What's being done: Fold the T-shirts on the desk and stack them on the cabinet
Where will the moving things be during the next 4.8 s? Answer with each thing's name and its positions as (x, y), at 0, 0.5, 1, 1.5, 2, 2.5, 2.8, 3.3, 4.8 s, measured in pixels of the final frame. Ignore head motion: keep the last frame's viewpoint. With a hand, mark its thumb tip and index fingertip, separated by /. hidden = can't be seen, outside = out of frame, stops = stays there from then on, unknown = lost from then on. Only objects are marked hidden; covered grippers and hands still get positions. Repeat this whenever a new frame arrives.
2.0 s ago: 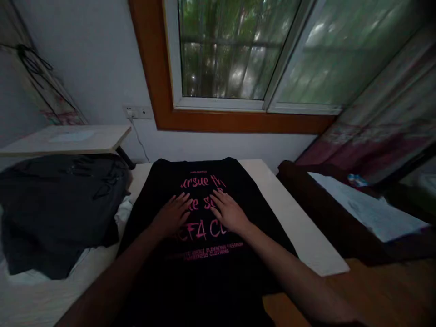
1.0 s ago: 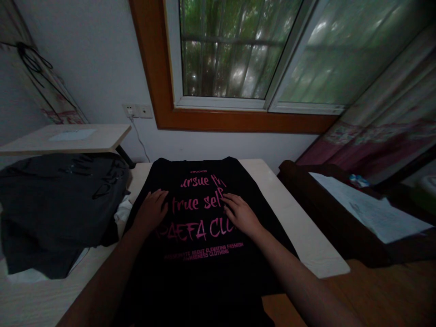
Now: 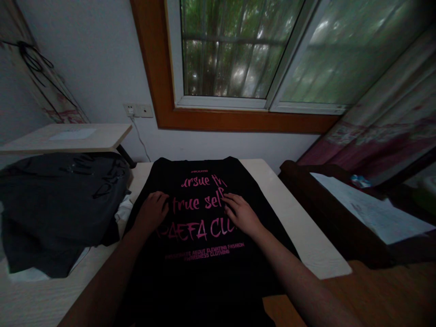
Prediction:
black T-shirt with pink lettering: (202, 232) (202, 232) (202, 232) (201, 232) (201, 233) (201, 232) (201, 232) (201, 232) (175, 226)
left hand: (166, 204)/(170, 198) (166, 204)/(170, 199) (166, 204)/(169, 200) (167, 204)/(171, 198) (148, 198)/(151, 190) (144, 202)/(146, 195) (142, 208)/(144, 200) (145, 199)/(147, 193) (161, 161)/(156, 148)
right hand: (227, 208)/(221, 199) (227, 207)/(221, 200) (226, 207)/(220, 200) (232, 199)/(225, 196) (250, 180)/(250, 177) (251, 183)/(253, 179) (252, 187)/(256, 181) (250, 181)/(252, 183) (153, 198)/(152, 191)

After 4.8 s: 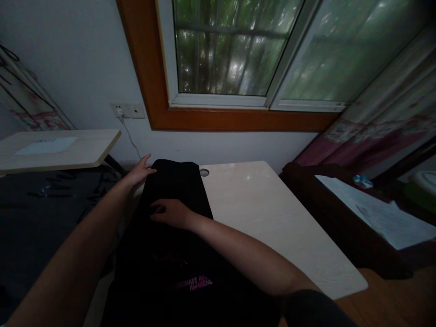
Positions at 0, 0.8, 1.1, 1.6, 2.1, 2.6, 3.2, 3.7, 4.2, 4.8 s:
black T-shirt with pink lettering: (177, 247) (173, 253) (173, 248) (174, 249) (174, 255) (187, 265) (188, 259) (188, 256) (189, 257) (193, 252)
left hand: (157, 170)/(150, 155) (152, 171)/(149, 163) (152, 176)/(145, 167) (151, 192)/(143, 179) (153, 200)/(149, 186) (165, 205)/(160, 190) (169, 192)/(166, 181) (166, 186)/(162, 182) (165, 203)/(161, 190) (166, 200)/(161, 186)
right hand: (150, 219)/(149, 209) (140, 234)/(138, 228) (164, 212)/(160, 212) (198, 223)/(200, 204) (203, 251)/(199, 247) (226, 271)/(220, 267) (207, 182)/(209, 170) (213, 178)/(214, 169) (216, 208)/(217, 192) (216, 200)/(213, 197)

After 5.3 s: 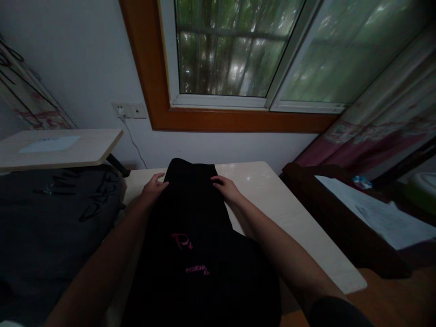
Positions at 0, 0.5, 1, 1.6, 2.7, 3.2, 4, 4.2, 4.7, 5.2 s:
black T-shirt with pink lettering: (196, 243) (195, 246) (197, 240) (199, 237) (200, 234) (204, 241) (200, 234) (200, 237) stops
left hand: (170, 182)/(165, 175) (163, 196)/(167, 190) (167, 183)/(169, 180) (167, 193)/(167, 182) (167, 227)/(165, 206) (161, 278)/(168, 266) (185, 250)/(199, 246) (180, 254)/(191, 256) (183, 260)/(194, 261) (193, 266)/(196, 264)
right hand: (214, 184)/(209, 180) (223, 207)/(218, 205) (220, 189)/(215, 189) (223, 196)/(219, 189) (240, 204)/(238, 196) (259, 211)/(258, 196) (206, 288)/(192, 264) (215, 298)/(205, 259) (235, 274)/(237, 268) (234, 299)/(232, 268)

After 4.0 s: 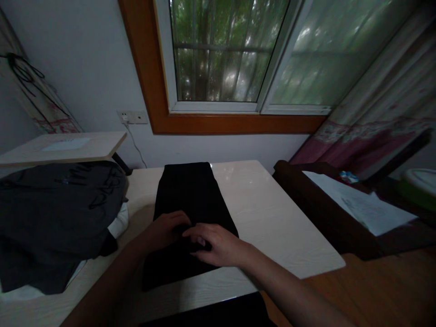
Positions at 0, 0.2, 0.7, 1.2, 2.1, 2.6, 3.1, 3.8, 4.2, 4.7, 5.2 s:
left hand: (179, 231)/(191, 227) (175, 233)/(184, 235) (176, 235)/(186, 237) (183, 236)/(186, 236) (169, 264)/(169, 268) (170, 207)/(168, 195) (171, 199)/(172, 192) (166, 210)/(172, 202) (162, 225)/(169, 216) (154, 267)/(158, 267) (165, 200)/(168, 196)
right hand: (195, 256)/(183, 236) (202, 264)/(195, 234) (223, 251)/(225, 247) (220, 269)/(219, 246) (249, 265)/(240, 262) (207, 249)/(202, 249) (169, 258)/(163, 257) (148, 265)/(147, 266) (182, 230)/(176, 229) (208, 238)/(203, 225) (211, 239)/(203, 227)

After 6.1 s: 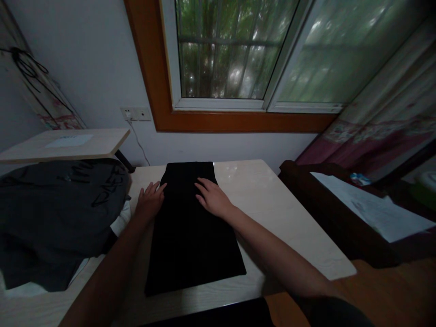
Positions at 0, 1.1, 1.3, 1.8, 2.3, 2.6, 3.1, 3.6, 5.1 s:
left hand: (162, 194)/(166, 184) (156, 197)/(164, 188) (154, 199)/(163, 190) (157, 205)/(165, 201) (157, 205)/(162, 206) (156, 209)/(162, 211) (160, 207)/(163, 208) (166, 198)/(165, 187) (160, 215)/(167, 216)
right hand: (197, 197)/(195, 185) (220, 186)/(218, 177) (224, 191)/(219, 181) (226, 199)/(219, 191) (226, 200)/(222, 199) (228, 202)/(224, 203) (227, 206)/(226, 206) (223, 205)/(225, 206) (218, 215)/(230, 221)

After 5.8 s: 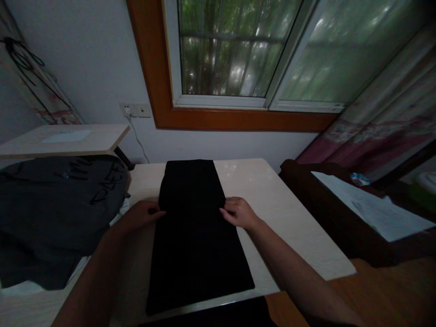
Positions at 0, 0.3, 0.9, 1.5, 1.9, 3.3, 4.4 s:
left hand: (164, 212)/(158, 217) (161, 208)/(159, 209) (159, 200)/(168, 195) (162, 190)/(167, 184) (162, 192)/(167, 188) (168, 182)/(170, 172) (161, 216)/(176, 211)
right hand: (221, 210)/(230, 217) (220, 207)/(225, 213) (219, 208)/(229, 216) (219, 208)/(228, 215) (219, 208)/(227, 215) (218, 208)/(226, 214) (223, 212)/(215, 204)

